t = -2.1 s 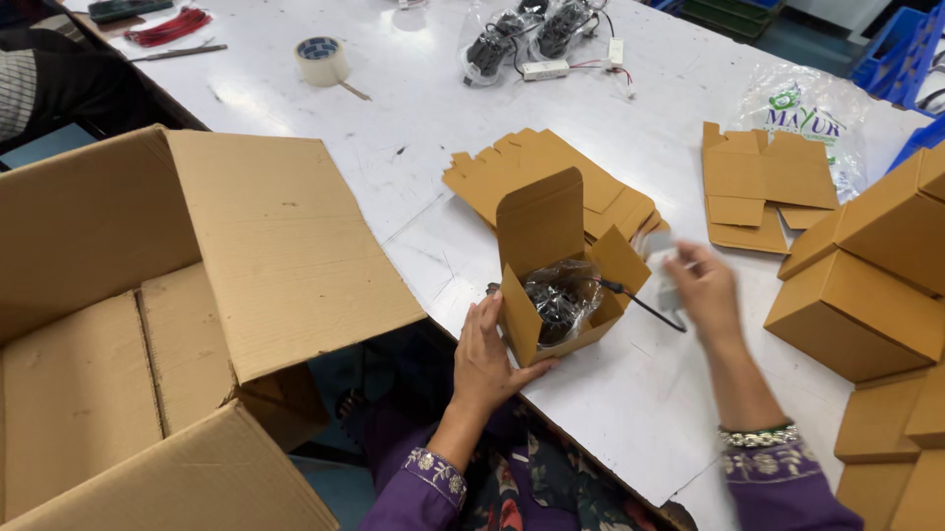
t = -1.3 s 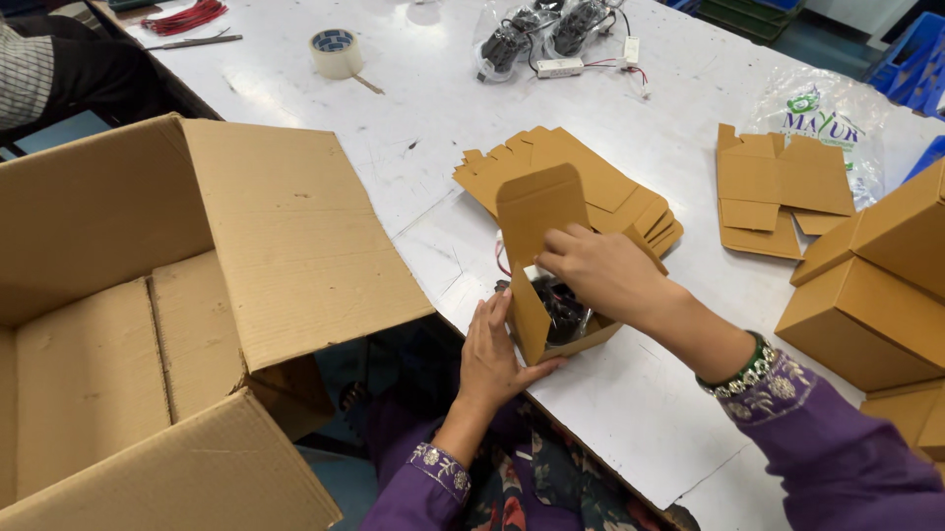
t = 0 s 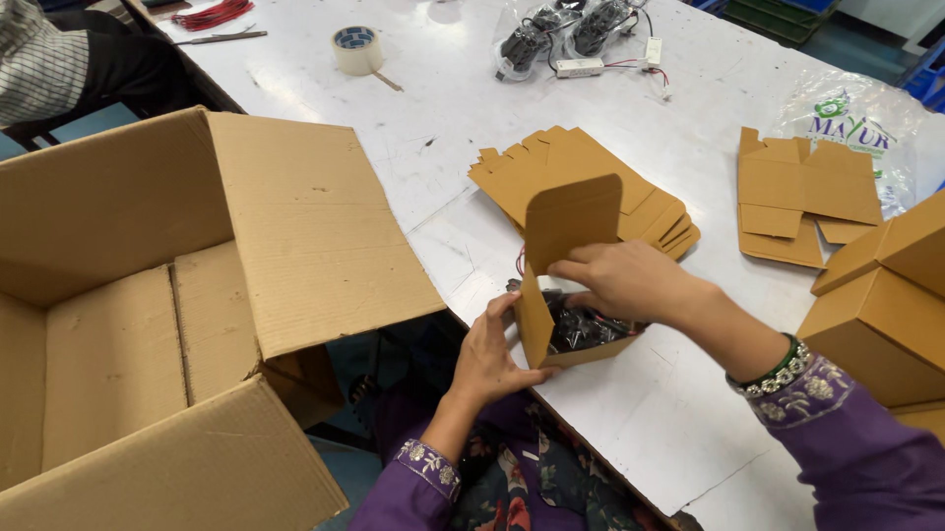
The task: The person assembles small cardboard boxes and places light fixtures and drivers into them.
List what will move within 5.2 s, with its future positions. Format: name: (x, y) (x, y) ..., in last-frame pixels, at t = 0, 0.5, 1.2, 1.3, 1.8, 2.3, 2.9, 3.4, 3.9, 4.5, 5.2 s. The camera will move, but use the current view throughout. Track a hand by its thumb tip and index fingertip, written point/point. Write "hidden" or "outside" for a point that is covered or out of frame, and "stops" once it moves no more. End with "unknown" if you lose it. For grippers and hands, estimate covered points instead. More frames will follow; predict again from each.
white LED driver with wires: (561, 285) (557, 290) (587, 282) stops
black light fixture in plastic bag: (580, 326) (580, 326) (584, 320) (583, 317) (593, 323) (593, 331) (600, 320) (608, 323) (604, 315) (580, 309) (605, 305)
left hand: (554, 375)/(514, 292) (552, 373)/(510, 292) (515, 237)/(524, 229) (516, 241)/(519, 227) (534, 276)/(532, 259) (518, 259)/(513, 236) (566, 237)/(545, 224) (598, 330)/(574, 322) (591, 351)/(584, 256) (547, 297)/(516, 261) (565, 294)/(545, 280)
right hand: (571, 303)/(549, 270) (573, 289)/(563, 278) (623, 326)/(614, 311) (627, 335)/(618, 324) (592, 310)/(587, 283) (565, 301)/(553, 238) (587, 327)/(591, 293) (604, 347)/(618, 300) (605, 330)/(606, 309) (574, 345)/(576, 340) (602, 354)/(600, 336)

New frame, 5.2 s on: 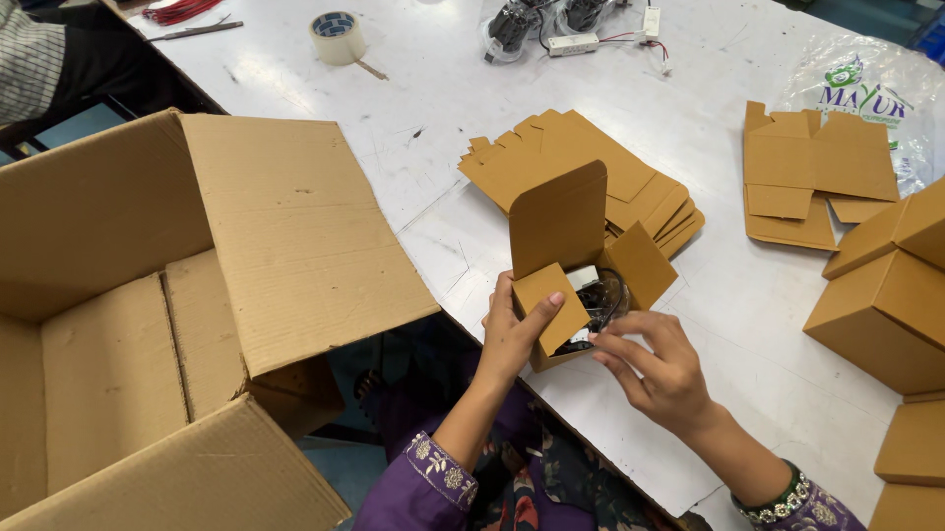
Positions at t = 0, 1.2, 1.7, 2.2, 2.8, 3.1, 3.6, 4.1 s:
black light fixture in plastic bag: (598, 304) (585, 330) (600, 328) stops
left hand: (556, 293)/(537, 277) (555, 296)/(537, 276) (553, 295)/(533, 275) (574, 367)/(505, 291) (595, 337)/(570, 280) (595, 336)/(569, 297) (592, 348)/(557, 291) (595, 364)/(566, 304)
right hand: (596, 354)/(594, 337) (562, 362)/(584, 279) (681, 229)/(670, 221) (597, 283)/(590, 237) (597, 286)/(588, 252) (623, 272)/(591, 259) (609, 331)/(605, 245) (610, 291)/(592, 259)

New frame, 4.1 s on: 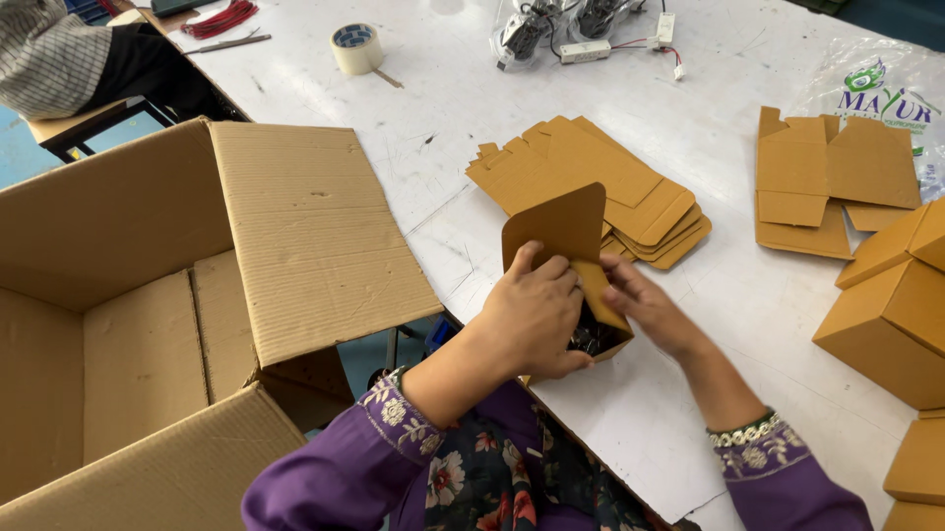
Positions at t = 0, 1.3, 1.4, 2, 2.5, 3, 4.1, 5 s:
small brown cardboard box: (583, 299) (576, 318) (577, 320) (571, 325) (571, 318) (568, 317) (552, 312) (550, 304)
left hand: (585, 362)/(559, 302) (541, 307)/(544, 301) (531, 311)/(544, 306) (562, 392)/(535, 313) (555, 352)/(532, 309) (547, 363)/(550, 337) (566, 369)/(496, 272) (541, 363)/(543, 341)
right hand: (604, 291)/(590, 258) (587, 301)/(593, 301) (593, 293)/(591, 302) (618, 382)/(580, 302) (605, 354)/(585, 312) (600, 368)/(561, 322) (560, 380)/(538, 308) (556, 358)/(557, 331)

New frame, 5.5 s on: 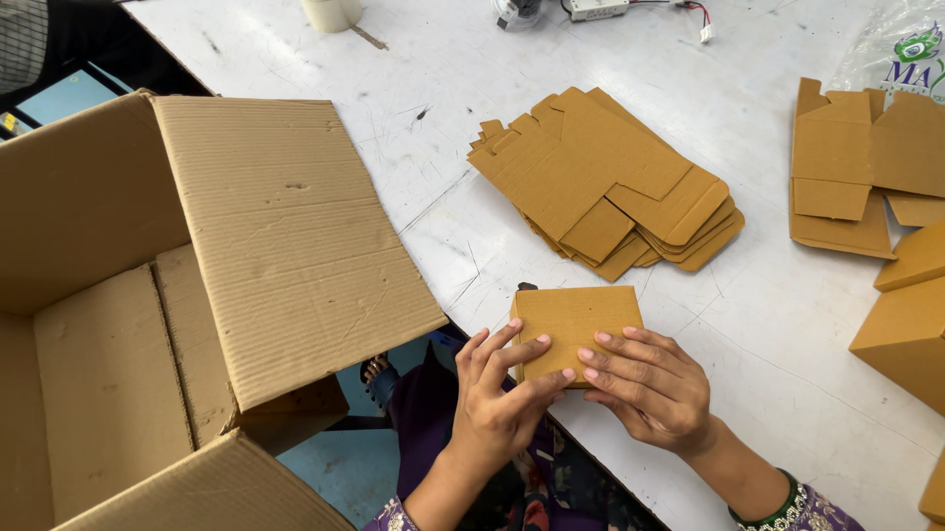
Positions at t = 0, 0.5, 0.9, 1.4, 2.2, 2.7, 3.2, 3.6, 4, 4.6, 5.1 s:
small brown cardboard box: (576, 332) (589, 400) (599, 406) (592, 365) (582, 314) (583, 368) (575, 462) (561, 467) (544, 462) (762, 431) outside
left hand: (562, 395)/(569, 376) (570, 396)/(572, 372) (577, 390)/(578, 351) (576, 393)/(583, 362) (575, 386)/(582, 362) (557, 398)/(563, 376) (457, 364)/(466, 351) (482, 412)/(489, 406) (495, 419)/(495, 407) (494, 417)/(497, 407) (499, 407)/(503, 396)
right hand: (584, 394)/(588, 372) (608, 392)/(607, 368) (611, 386)/(602, 368) (601, 393)/(602, 368) (606, 376)/(597, 364) (580, 384)/(590, 363) (499, 364)/(507, 266) (494, 385)/(503, 304) (509, 432)/(500, 328) (690, 443)/(665, 332) (933, 347)/outside

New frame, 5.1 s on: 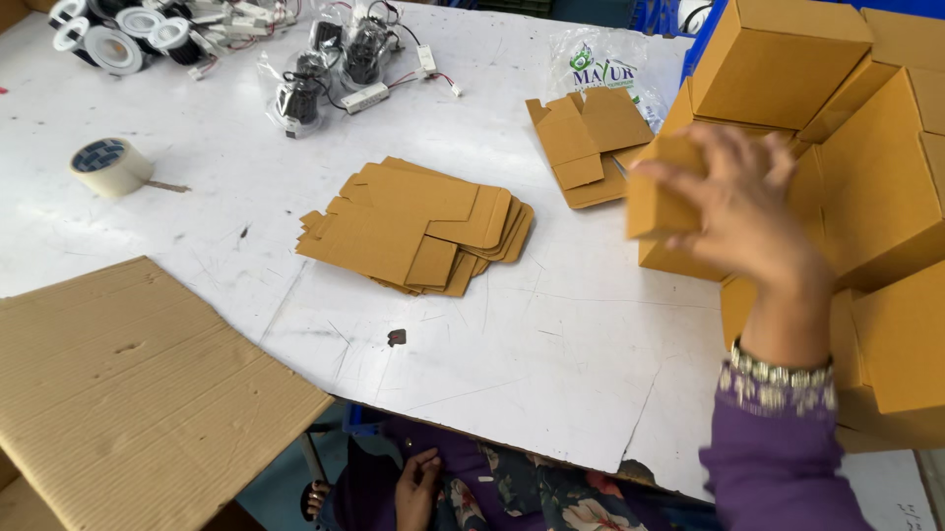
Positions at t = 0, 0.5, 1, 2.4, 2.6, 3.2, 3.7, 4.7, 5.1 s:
small brown cardboard box: (682, 189) (730, 180) (678, 241) stops
brown folding box blank: (402, 221) (402, 221) (402, 221) (409, 226) (409, 224) (413, 257) (429, 352) (453, 371) (486, 363)
left hand: (437, 457)/(437, 446) (440, 459)/(441, 450) (442, 473)/(441, 465) (443, 476)/(439, 466) (442, 476)/(438, 466) (444, 483)/(441, 474) (383, 487)/(378, 468) (409, 447)/(363, 453) (444, 431)/(407, 421)
right hand: (663, 248)/(640, 174) (666, 227)/(663, 173) (465, 328)/(439, 278) (432, 248)/(448, 189) (432, 246)/(448, 181) (424, 241)/(430, 175) (447, 328)/(441, 277) (479, 347)/(478, 301) (518, 341)/(523, 302)

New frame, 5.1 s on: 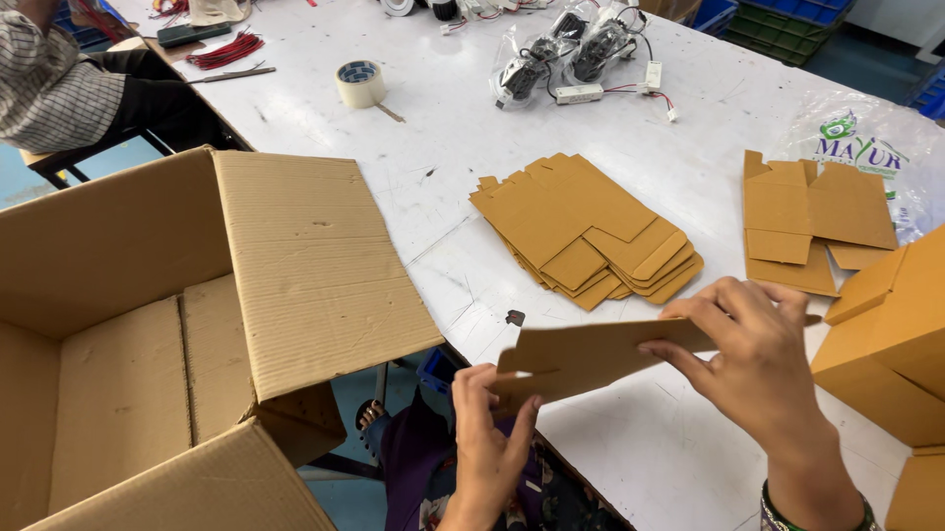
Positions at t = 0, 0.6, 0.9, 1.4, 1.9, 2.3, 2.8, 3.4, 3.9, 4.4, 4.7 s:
brown folding box blank: (613, 354) (638, 345) (633, 351) (629, 360) (625, 359) (626, 364) (629, 379) (616, 399) (594, 335) (596, 325) (589, 337)
left hand: (534, 401)/(509, 375) (554, 400)/(517, 355) (534, 391)/(523, 382) (550, 404)/(558, 393) (544, 409)/(551, 399) (552, 419)/(553, 398) (567, 436)/(565, 405) (567, 476)/(572, 453) (590, 448)/(562, 378) (608, 420)/(595, 335) (585, 418)/(582, 341)
right hand: (646, 353)/(668, 320) (667, 344)/(706, 314) (661, 348)/(688, 317) (617, 404)/(647, 286) (601, 432)/(615, 303) (604, 441)/(615, 312) (616, 460)/(622, 336) (611, 506)/(581, 358) (625, 423)/(653, 296) (627, 412)/(642, 296) (619, 415)/(640, 291)

